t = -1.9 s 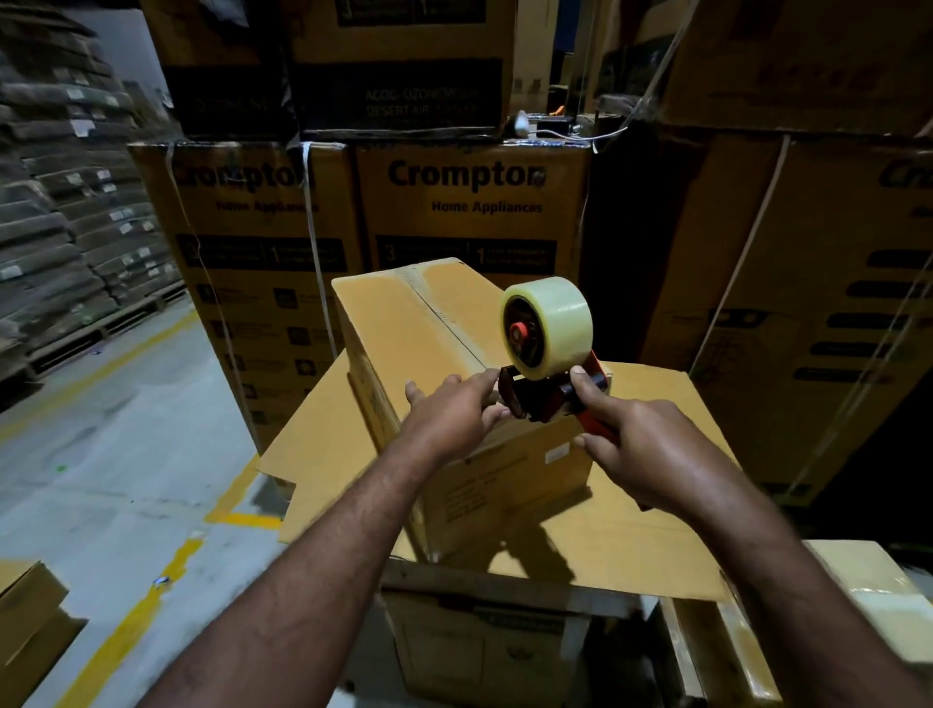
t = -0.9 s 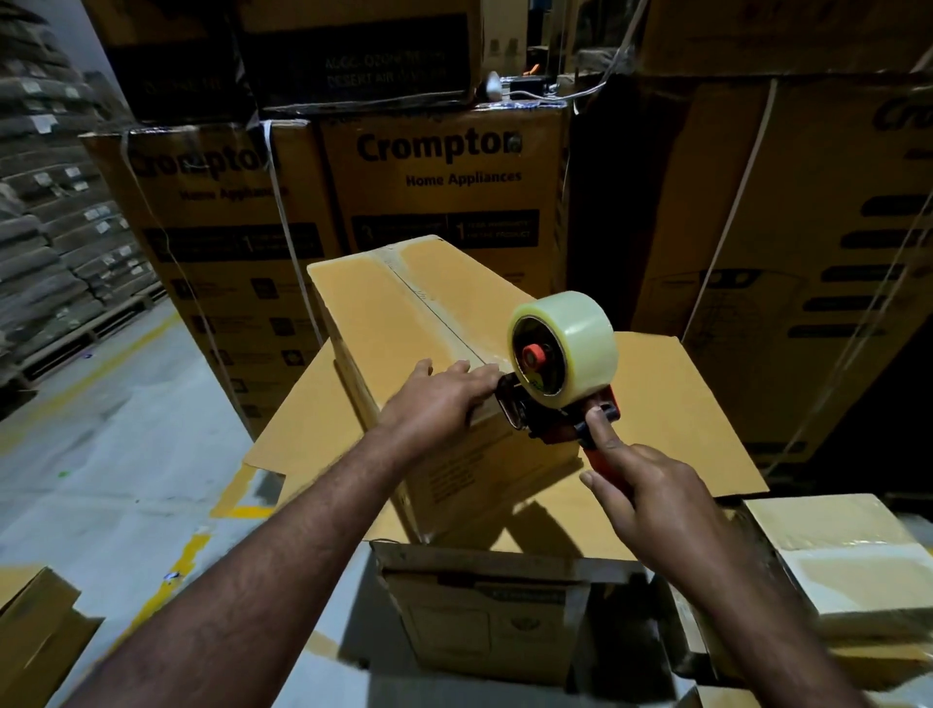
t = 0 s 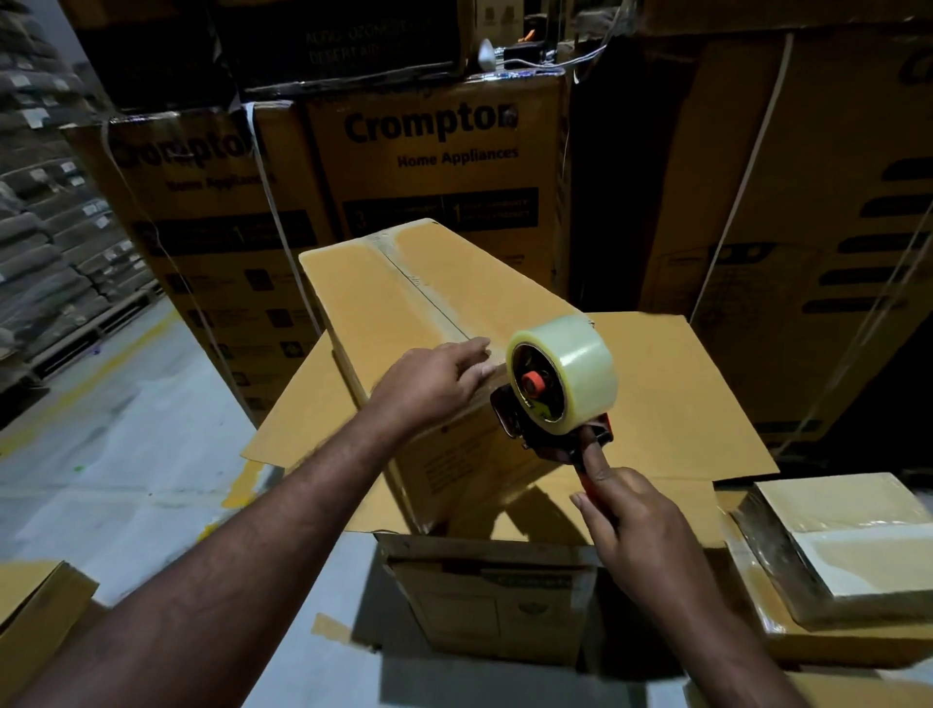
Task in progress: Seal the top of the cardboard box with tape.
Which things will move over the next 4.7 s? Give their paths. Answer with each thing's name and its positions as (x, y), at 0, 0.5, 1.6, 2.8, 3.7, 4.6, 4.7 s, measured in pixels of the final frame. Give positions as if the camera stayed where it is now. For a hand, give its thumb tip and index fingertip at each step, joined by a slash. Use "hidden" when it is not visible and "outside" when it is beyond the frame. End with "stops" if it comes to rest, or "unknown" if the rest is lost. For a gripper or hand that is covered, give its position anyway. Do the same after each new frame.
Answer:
red and black tape dispenser with clear tape roll: (560, 404) (561, 418) (549, 421) (607, 426) (596, 452) (576, 417) (575, 408)
brown boAt cardboard box: (434, 359) (444, 357) (446, 359) (446, 364) (411, 371) (375, 370) (379, 367)
left hand: (491, 364)/(487, 333) (517, 374)/(498, 331) (500, 396)/(502, 336) (523, 379)/(503, 348) (453, 415)/(438, 380) (395, 435)/(401, 353) (398, 437)/(404, 352)
right hand: (572, 502)/(584, 429) (578, 513)/(578, 453) (568, 521)/(576, 445) (597, 499)/(624, 443) (603, 488)/(616, 447) (559, 437)/(575, 420) (558, 427)/(572, 410)

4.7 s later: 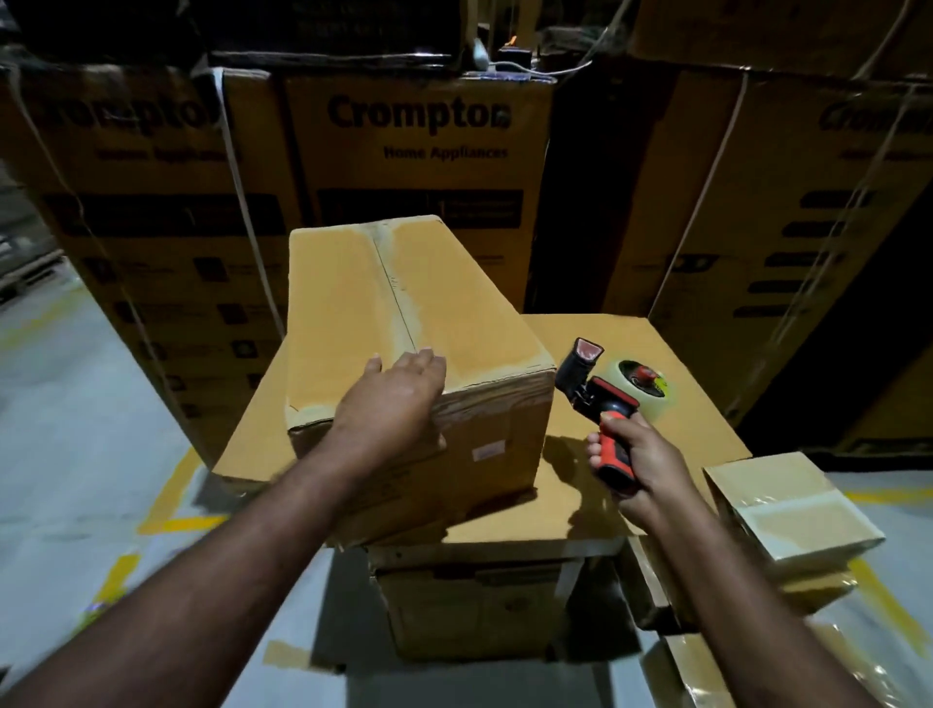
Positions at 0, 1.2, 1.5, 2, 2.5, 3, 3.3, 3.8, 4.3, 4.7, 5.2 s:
red and black tape dispenser with clear tape roll: (612, 401) (563, 362) (592, 289) (547, 236) (326, 233) (384, 234) (498, 205) (528, 190) (410, 218) (302, 243) (367, 225)
brown boAt cardboard box: (415, 365) (394, 384) (415, 374) (401, 377) (440, 373) (430, 382) (416, 392) (423, 389) (440, 376) (473, 359) (486, 360)
left hand: (439, 437)/(440, 348) (431, 426)/(443, 355) (324, 405)/(376, 360) (292, 352)/(225, 340) (276, 358)/(241, 324) (262, 343)/(236, 314) (260, 343)/(230, 310) (313, 325)/(283, 318) (314, 325)/(291, 317) (270, 340)/(281, 323) (248, 263)/(272, 274)
right hand: (599, 420)/(605, 403) (556, 382)/(561, 365) (576, 317)/(588, 286) (527, 280)/(547, 235) (327, 287)/(334, 236) (386, 270)/(380, 241) (500, 234)/(498, 206) (522, 226)/(524, 194) (412, 260)/(408, 226) (321, 283)/(297, 241) (376, 275)/(378, 207)

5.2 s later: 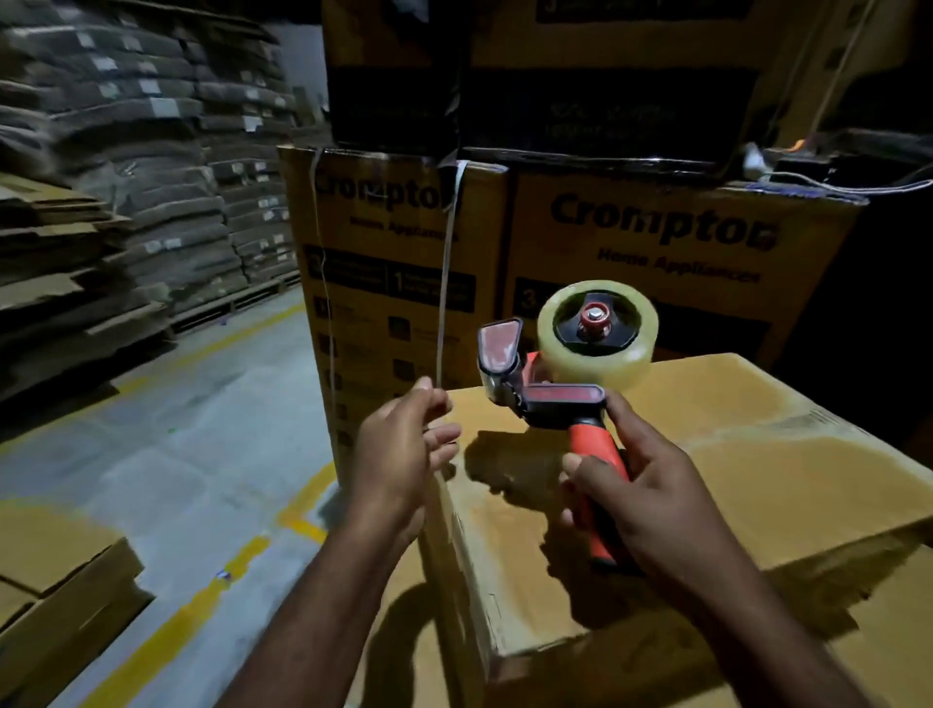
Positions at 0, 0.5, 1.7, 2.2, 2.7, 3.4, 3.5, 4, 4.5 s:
red and black tape dispenser with clear tape roll: (576, 387) (586, 382) (501, 386) (490, 410) (481, 403) (473, 393) (473, 397) (470, 397) (468, 404)
left hand: (425, 383)/(446, 394) (498, 361)/(515, 397) (436, 371)/(444, 368) (416, 378)/(424, 365) (434, 375)/(437, 360) (433, 379)/(439, 367) (432, 385)/(438, 380) (447, 386)/(442, 398) (439, 382)/(432, 405)
right hand: (568, 454)/(597, 367) (565, 488)/(635, 406) (499, 508)/(528, 411) (488, 539)/(511, 430) (482, 511)/(515, 412) (476, 486)/(508, 396) (477, 489)/(507, 399) (477, 486)/(501, 394) (485, 491)/(494, 395)

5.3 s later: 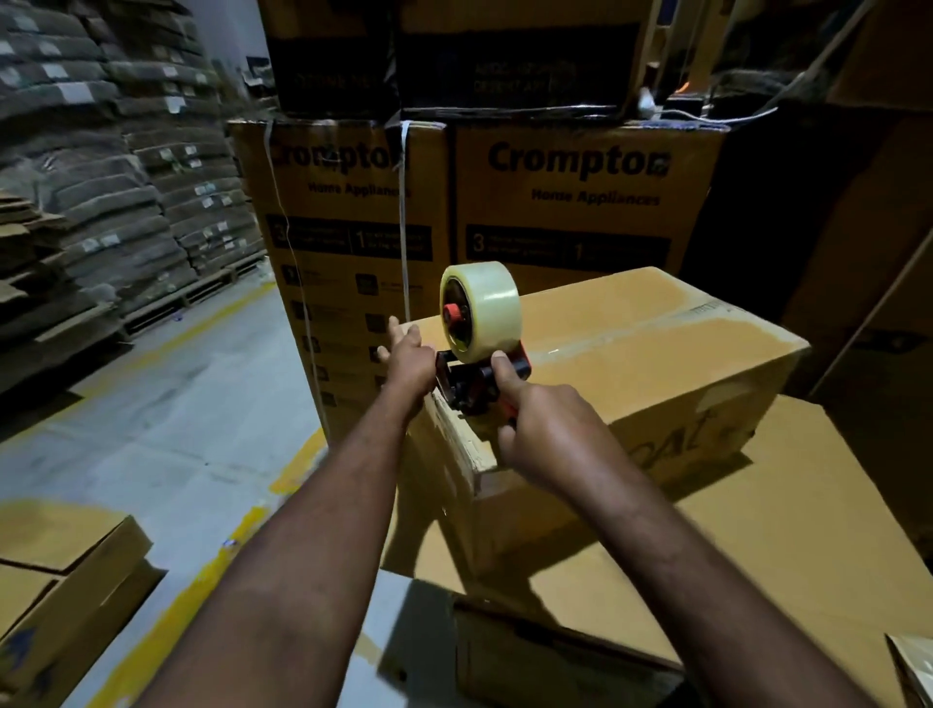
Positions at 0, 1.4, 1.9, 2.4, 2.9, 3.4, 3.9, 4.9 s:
red and black tape dispenser with clear tape roll: (481, 345) (535, 422) (546, 458) (561, 506) (571, 514) (567, 533) (542, 520) (683, 466)
brown boAt cardboard box: (590, 397) (597, 408) (601, 410) (611, 419) (617, 425) (616, 426) (609, 411) (601, 413)
left hand: (427, 354)/(407, 320) (456, 387)/(476, 368) (471, 408)/(481, 393) (467, 411)/(486, 404) (471, 408)/(496, 403) (498, 449)/(495, 399) (490, 498)/(483, 401) (522, 471)/(493, 412)
right hand: (509, 419)/(497, 337) (560, 531)/(580, 428) (551, 579)/(592, 490) (567, 627)/(612, 537) (569, 640)/(622, 547) (572, 646)/(608, 549) (536, 622)/(569, 539) (652, 539)/(713, 468)

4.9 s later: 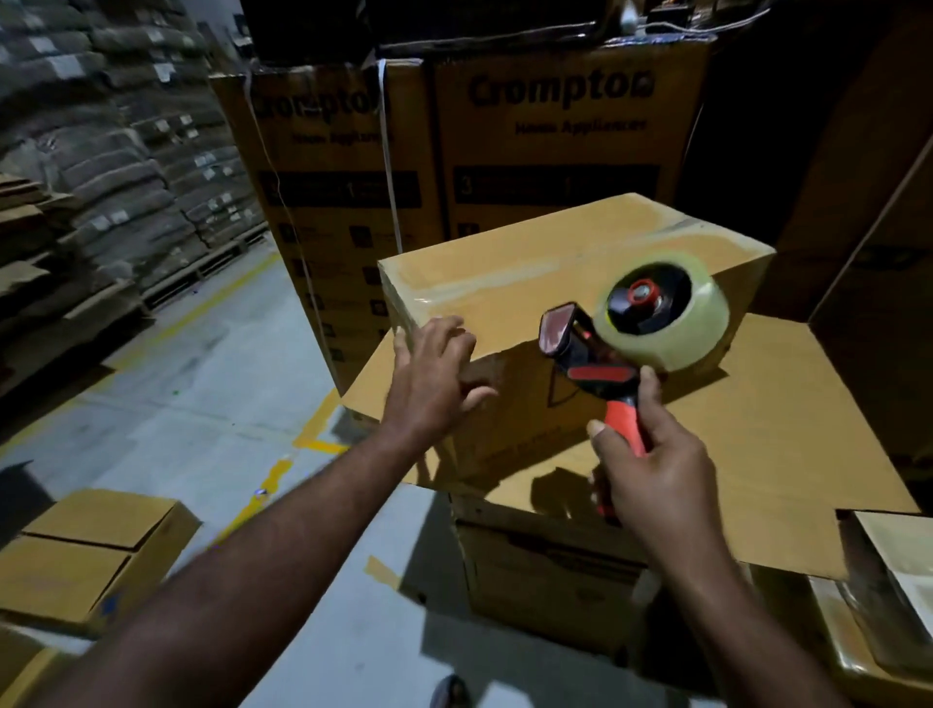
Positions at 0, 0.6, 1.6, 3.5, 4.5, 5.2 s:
red and black tape dispenser with clear tape roll: (624, 358) (612, 308) (467, 229) (809, 187) (797, 162) (736, 192)
brown boAt cardboard box: (561, 324) (566, 322) (558, 320) (523, 319) stops
left hand: (495, 387)/(468, 335) (488, 395)/(479, 335) (414, 272)/(381, 243) (740, 299)/(721, 292) (716, 203)/(728, 200) (662, 199)/(656, 186)
right hand: (595, 423)/(652, 358) (580, 388)/(640, 314) (459, 269)/(488, 223) (769, 230)/(834, 182) (745, 249)/(805, 189) (716, 268)/(775, 193)

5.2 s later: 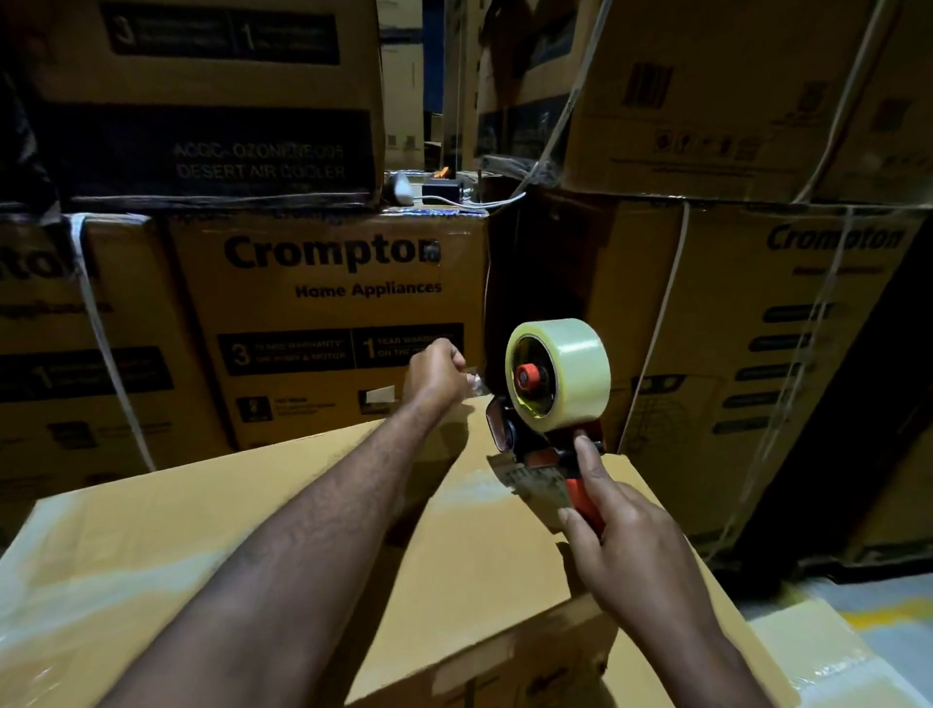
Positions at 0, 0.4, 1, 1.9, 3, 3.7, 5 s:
red and black tape dispenser with clear tape roll: (554, 412) (557, 408) (548, 423) (544, 427) (602, 478) (606, 491) (714, 601)
brown boAt cardboard box: (328, 569) (328, 569) (328, 569) (328, 569) (342, 575) (333, 590) (314, 684)
left hand: (473, 377)/(464, 365) (486, 379)/(480, 374) (478, 383)/(479, 384) (470, 395)/(463, 369) (512, 398)/(508, 388) (576, 466)/(577, 464) (594, 634)/(589, 520)
right hand: (555, 504)/(597, 419) (553, 498)/(594, 409) (552, 525)/(587, 429) (555, 509)/(594, 424) (646, 584)/(644, 470) (664, 602)/(651, 489) outside/(757, 613)

